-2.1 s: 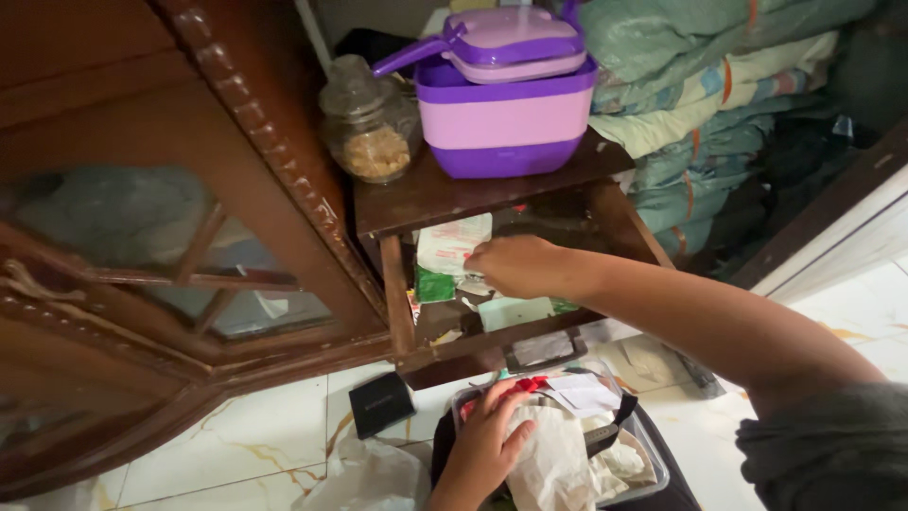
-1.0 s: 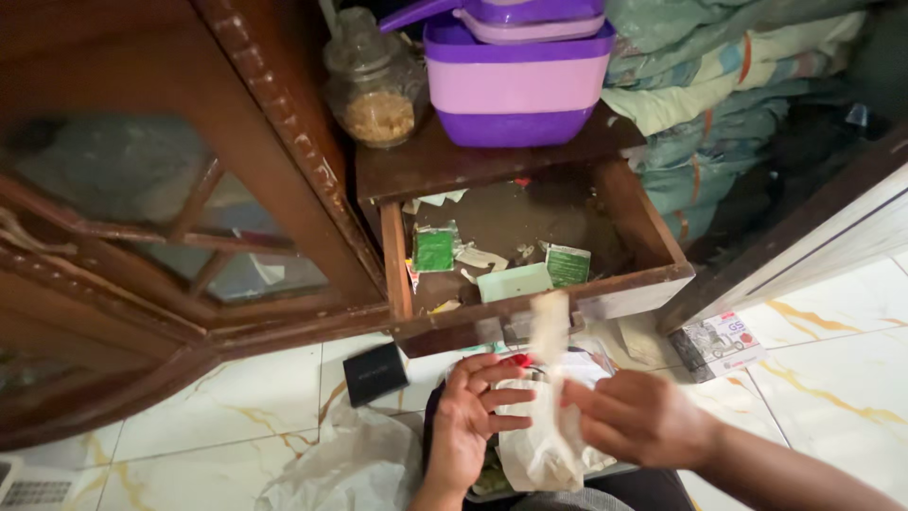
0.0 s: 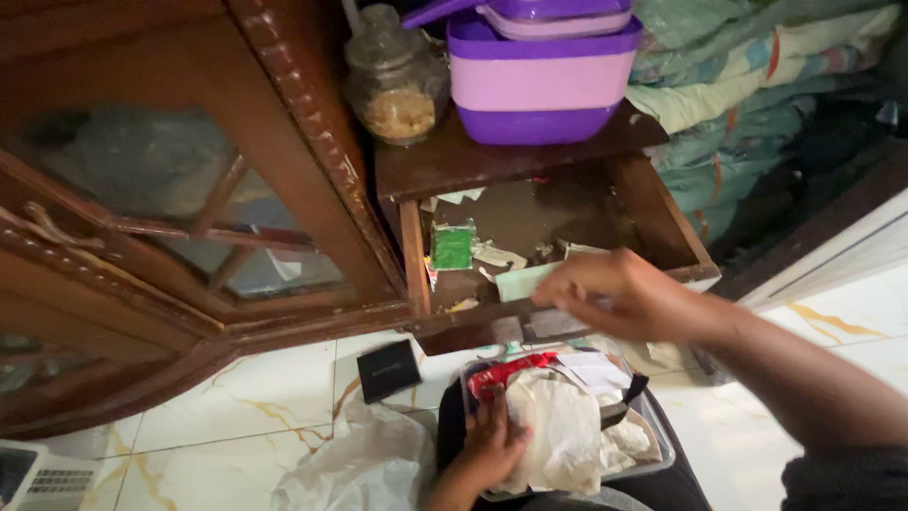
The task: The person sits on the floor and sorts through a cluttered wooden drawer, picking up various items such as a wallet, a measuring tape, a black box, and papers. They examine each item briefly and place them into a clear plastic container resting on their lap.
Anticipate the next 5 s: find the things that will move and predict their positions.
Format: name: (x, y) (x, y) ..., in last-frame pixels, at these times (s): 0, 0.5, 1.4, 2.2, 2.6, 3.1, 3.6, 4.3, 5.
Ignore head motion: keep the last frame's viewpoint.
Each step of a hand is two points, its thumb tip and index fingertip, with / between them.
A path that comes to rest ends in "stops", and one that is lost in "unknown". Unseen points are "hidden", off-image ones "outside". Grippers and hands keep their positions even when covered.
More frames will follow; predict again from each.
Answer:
folded white paper bundle: (457, 196) (487, 205) (546, 221) (582, 383) (567, 387) (520, 379) (517, 369) (511, 369) (496, 384)
left hand: (522, 438)/(516, 399) (521, 435)/(488, 398) (508, 415)/(495, 374) (567, 415)/(553, 376) (550, 410)/(541, 376) (503, 412)/(503, 390) (526, 399)/(508, 375) (523, 395)/(494, 358) (469, 395)/(452, 366)
right hand: (562, 310)/(545, 300) (485, 202)/(468, 195) (605, 250)/(567, 223) (620, 379)/(617, 364) (609, 377)/(591, 339) (594, 407)/(569, 357) (603, 405)/(580, 367) (525, 291)/(489, 269) (470, 203)/(471, 176)

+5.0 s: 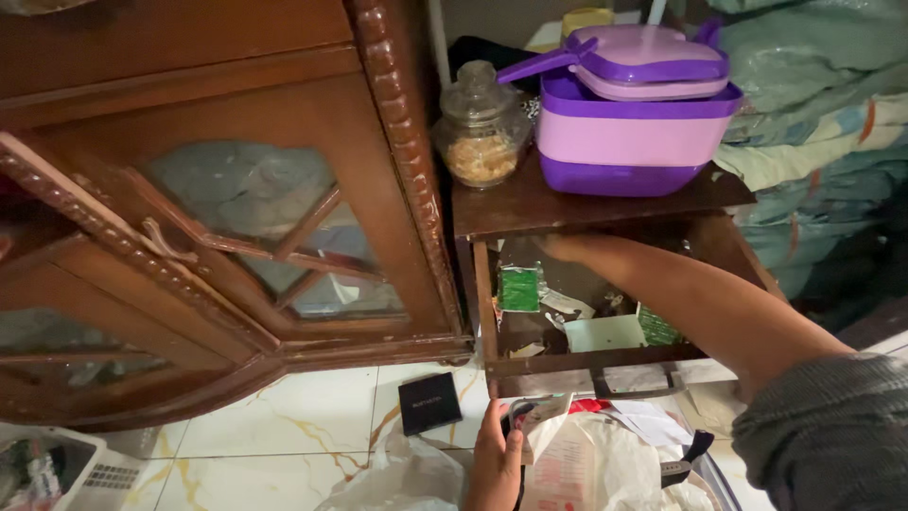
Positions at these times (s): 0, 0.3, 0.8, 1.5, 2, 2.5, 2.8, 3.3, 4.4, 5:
folded white paper bundle: (542, 420) (540, 418) (543, 414) (570, 411) (591, 408) (561, 411) (561, 411) (561, 419) (539, 421) (548, 414)
clear cassette case: hidden (522, 251) (583, 280) (697, 329) (661, 417) (602, 451) (594, 472) (605, 474) stops
left hand: (515, 429)/(495, 396) (515, 430)/(502, 400) (525, 430)/(514, 391) (617, 442)/(616, 393) (605, 431)/(593, 413) (582, 467)/(572, 441) (573, 486)/(553, 456) (569, 441)/(551, 415) (580, 450)/(557, 416) (580, 453)/(561, 414)
right hand: (519, 233)/(521, 206) (537, 273)/(524, 242) (607, 308)/(580, 267) (722, 374)/(737, 312) (693, 485)/(717, 412) outside/(628, 452) outside/(600, 463) (608, 320)/(575, 294) (506, 243)/(501, 227) (555, 324)/(533, 313)

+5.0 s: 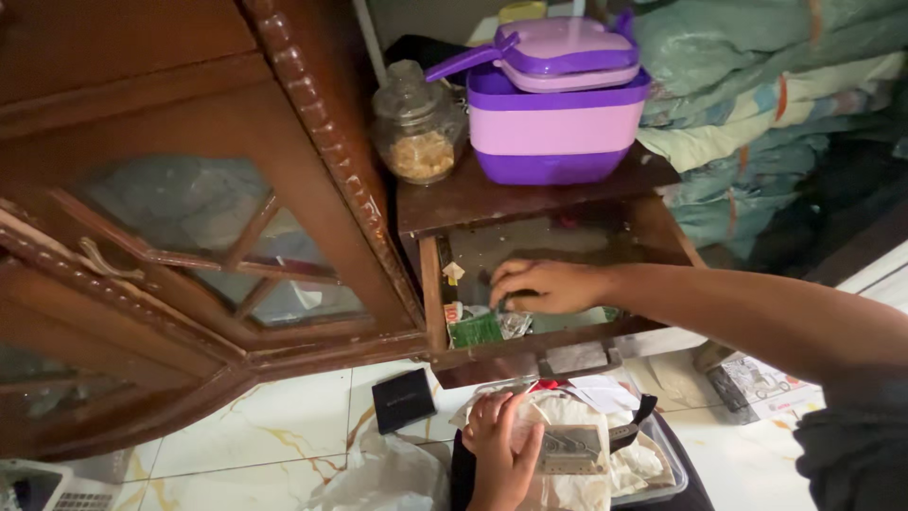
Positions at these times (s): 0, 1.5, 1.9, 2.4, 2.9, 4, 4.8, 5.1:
folded white paper bundle: (511, 395) (497, 409) (499, 402) (505, 407) (503, 401) (500, 407) (506, 397) (510, 395)
mirror shard with dark gray back: hidden hidden (491, 237) (482, 253) (478, 254) (462, 252) (501, 264) (502, 264)
left hand: (542, 428)/(524, 394) (539, 442)/(525, 431) (538, 444)/(527, 426) (543, 451)/(532, 434) (544, 448)/(533, 432) (542, 451)/(532, 433) (507, 416)/(494, 396) (494, 395)/(478, 379)
right hand: (509, 309)/(489, 300) (499, 221)/(500, 206) (492, 248)/(493, 234) (506, 273)/(485, 251) (468, 237)/(472, 222) (472, 272)/(463, 257) (519, 290)/(501, 256) (519, 298)/(500, 251)

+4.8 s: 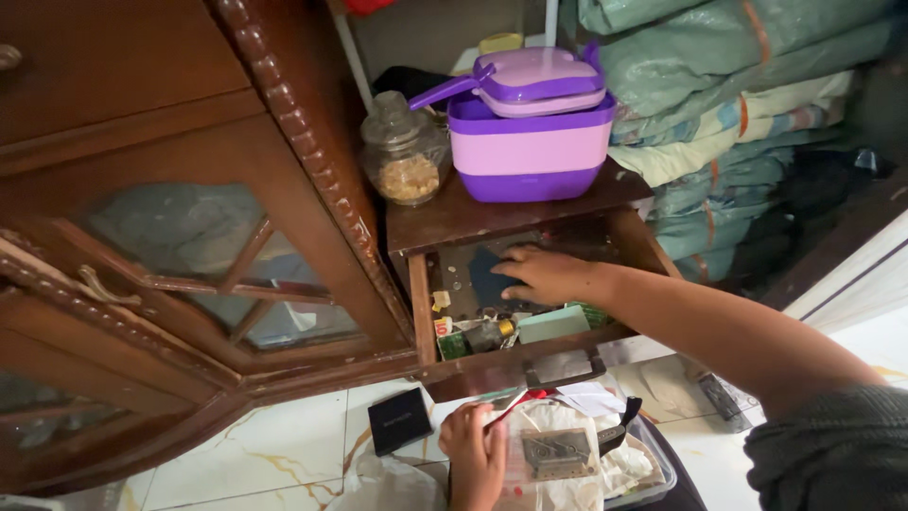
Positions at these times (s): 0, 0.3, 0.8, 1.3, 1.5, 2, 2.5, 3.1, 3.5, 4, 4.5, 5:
folded white paper bundle: (501, 409) (506, 408) (519, 398) (512, 403) (514, 402) (511, 405) (497, 415) (498, 404) (504, 410) (510, 408) (511, 421) (518, 432)
mirror shard with dark gray back: (491, 278) (492, 278) (503, 281) (546, 273) (550, 283) (581, 248) (492, 175) (491, 316) (570, 465) (596, 405) (605, 435) (646, 434)
left hand: (502, 428)/(489, 408) (490, 408)/(474, 393) (534, 402)/(514, 382) (519, 418)/(505, 399) (524, 425)/(520, 409) (525, 435)/(522, 420) (524, 449)/(520, 436) (499, 433)/(470, 409) (492, 434)/(470, 420) (506, 435)/(485, 420) (510, 455)/(489, 445) (517, 457)/(485, 437)
right hand: (509, 303)/(490, 270) (510, 311)/(490, 266) (513, 280)/(507, 251) (548, 286)/(539, 269) (572, 310)/(564, 309) (611, 260)/(612, 251) (525, 178)/(529, 168) (522, 302)/(521, 289) (580, 446)/(573, 435) (608, 398)/(607, 391) (620, 430)/(621, 426) (659, 415)/(658, 411)

